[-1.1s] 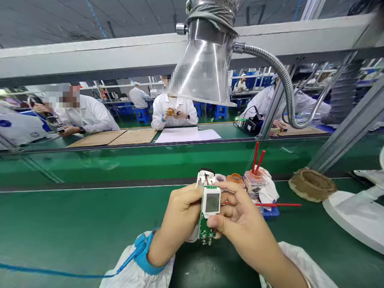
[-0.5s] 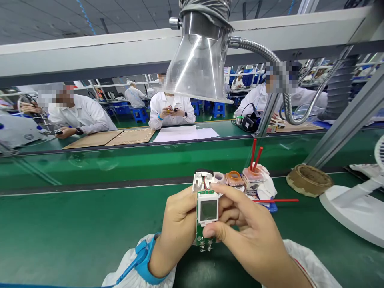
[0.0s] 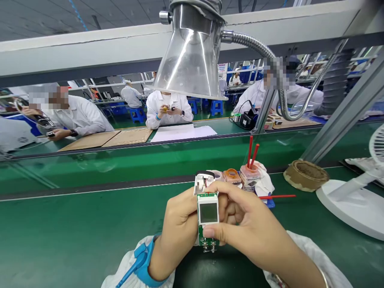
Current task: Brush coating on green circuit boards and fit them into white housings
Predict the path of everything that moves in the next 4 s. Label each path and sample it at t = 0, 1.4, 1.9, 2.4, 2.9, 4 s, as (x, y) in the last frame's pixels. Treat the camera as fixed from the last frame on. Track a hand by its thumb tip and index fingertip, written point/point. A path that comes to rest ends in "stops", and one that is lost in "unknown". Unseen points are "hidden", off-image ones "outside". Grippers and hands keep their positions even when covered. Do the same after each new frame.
green circuit board with LCD: (208, 218) (207, 202) (207, 199) (202, 197) (196, 194) (198, 194)
white plastic housing: (204, 202) (206, 209) (207, 207) (202, 210) (197, 207) (197, 202)
left hand: (208, 205)/(215, 221) (207, 195)/(190, 163) (206, 191)/(191, 165) (202, 188)/(190, 164) (197, 181)/(188, 162) (204, 187)/(193, 162)
right hand: (203, 233)/(201, 198) (210, 203)/(202, 181) (213, 204)/(203, 182) (205, 199)/(214, 167) (194, 204)/(192, 179) (191, 200)/(195, 181)

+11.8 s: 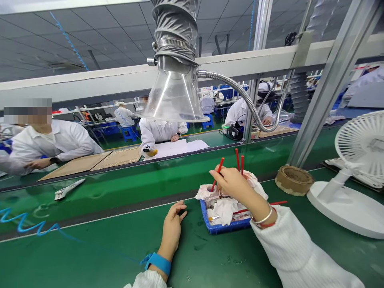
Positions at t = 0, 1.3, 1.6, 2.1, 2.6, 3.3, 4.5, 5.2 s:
red-handled brush: (216, 178) (237, 191) (250, 200) (241, 180) (243, 181) (240, 183) (246, 207) (246, 204)
left hand: (182, 211)/(185, 208) (181, 217)/(184, 208) (181, 217)/(184, 207) (181, 217)/(184, 207) (181, 216)/(184, 207) (182, 216)/(185, 207) (178, 203)/(184, 206) unknown
right hand: (212, 170)/(218, 180) (234, 191)/(235, 201) (248, 198)/(248, 212) (234, 177)/(242, 192) (235, 177)/(243, 192) (235, 181)/(237, 194) (248, 205)/(245, 217) (245, 204)/(240, 215)

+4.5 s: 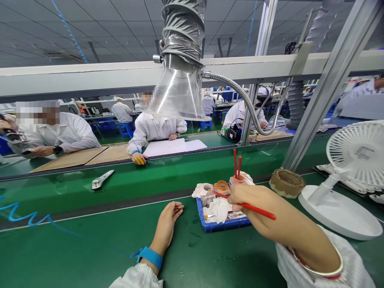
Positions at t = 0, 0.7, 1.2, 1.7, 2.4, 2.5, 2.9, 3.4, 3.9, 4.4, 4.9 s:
red-handled brush: (241, 204) (241, 201) (240, 203) (239, 195) (244, 192) (241, 195) (246, 190) (249, 191) (250, 196) (250, 195) (255, 195)
right hand: (243, 202)/(240, 213) (241, 201)/(235, 212) (238, 203)/(224, 199) (239, 197)/(231, 202) (240, 192)/(236, 199) (239, 195)/(237, 204) (236, 192)/(234, 197) (235, 193)/(231, 194) (236, 197)/(235, 199) (237, 197)/(235, 199) (239, 193)/(240, 199)

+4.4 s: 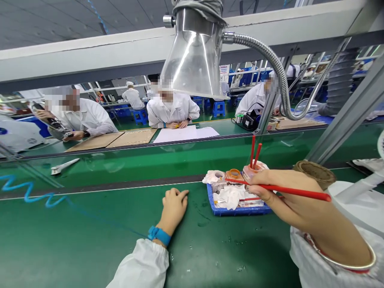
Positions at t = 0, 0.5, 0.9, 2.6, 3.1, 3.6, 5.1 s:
red-handled brush: (270, 187) (278, 187) (303, 201) hidden hidden (268, 179) hidden
left hand: (184, 197)/(185, 192) (160, 189)/(157, 190) (158, 185)/(158, 188) (168, 180)/(170, 186) (165, 182)/(168, 181) stops
right hand: (255, 188)/(252, 190) (258, 184)/(258, 190) (271, 193)/(271, 200) unknown

